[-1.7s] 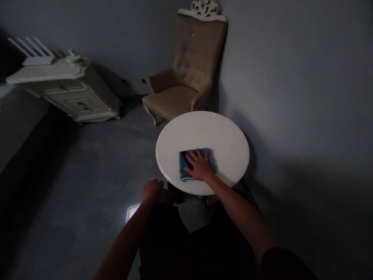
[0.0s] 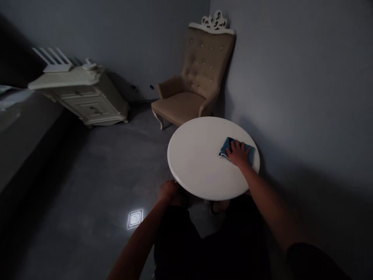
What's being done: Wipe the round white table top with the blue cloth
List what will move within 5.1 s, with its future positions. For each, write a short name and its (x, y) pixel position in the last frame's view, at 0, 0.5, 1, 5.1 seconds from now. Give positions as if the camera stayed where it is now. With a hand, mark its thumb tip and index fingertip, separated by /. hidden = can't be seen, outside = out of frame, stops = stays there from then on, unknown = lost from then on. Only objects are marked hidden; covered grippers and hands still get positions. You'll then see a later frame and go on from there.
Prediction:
folded blue cloth: (237, 152) (172, 165) (241, 146) (247, 187)
right hand: (226, 148)/(231, 142) (158, 166)/(160, 157) (232, 141)/(235, 136) (239, 186)/(240, 175)

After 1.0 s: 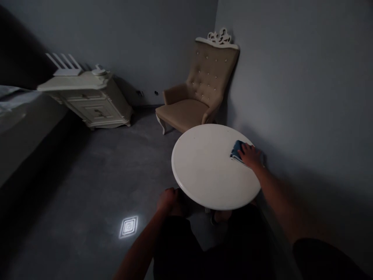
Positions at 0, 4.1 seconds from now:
folded blue cloth: (245, 154) (252, 196)
left hand: (176, 189)/(175, 195) (184, 189)/(182, 193)
right hand: (237, 149)/(240, 144) (244, 195)/(245, 184)

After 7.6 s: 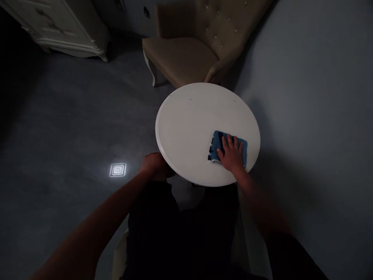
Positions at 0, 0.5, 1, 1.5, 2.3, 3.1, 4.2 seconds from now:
folded blue cloth: (228, 149) (234, 99) (227, 137) (217, 161) (224, 92) (203, 176) (210, 104)
right hand: (217, 149)/(222, 136) (228, 92)/(234, 88) (217, 134)/(223, 124) (204, 162)/(209, 149) (215, 86)/(223, 83) (188, 178)/(189, 159) (199, 101)/(205, 94)

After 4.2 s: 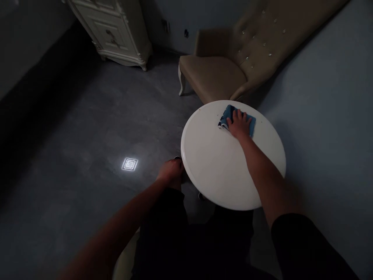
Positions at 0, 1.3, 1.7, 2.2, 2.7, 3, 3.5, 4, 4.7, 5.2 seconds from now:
folded blue cloth: (237, 121) (234, 106) (222, 131) (207, 180) (220, 114) (222, 106) (201, 146) (191, 148) (204, 114) (205, 186)
left hand: (185, 163)/(182, 167) (179, 162)/(177, 168) (182, 163)/(179, 168) (180, 167)/(179, 171) (179, 163)/(177, 168) (179, 163)/(177, 168) (185, 165)/(182, 169) (184, 167)/(181, 169) (180, 163)/(178, 168) (178, 169)/(176, 173)
right hand: (227, 117)/(233, 111) (224, 100)/(231, 95) (212, 129)/(218, 120) (192, 180)/(196, 162) (209, 109)/(216, 103) (212, 99)/(219, 95) (187, 146)/(194, 133) (177, 148)/(184, 133) (191, 109)/(198, 103) (188, 188)/(192, 169)

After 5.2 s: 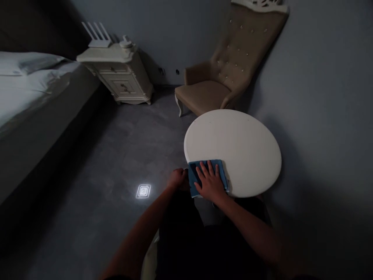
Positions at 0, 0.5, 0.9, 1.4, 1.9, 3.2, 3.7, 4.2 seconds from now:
folded blue cloth: (208, 178) (211, 141) (213, 116) (213, 137) (218, 174) (230, 162) (234, 170) (234, 169)
right hand: (194, 182)/(196, 166) (201, 141)/(204, 132) (204, 113)/(209, 108) (203, 136)/(206, 128) (206, 176)/(205, 161) (219, 161)/(223, 151) (223, 169)/(227, 158) (223, 168)/(227, 157)

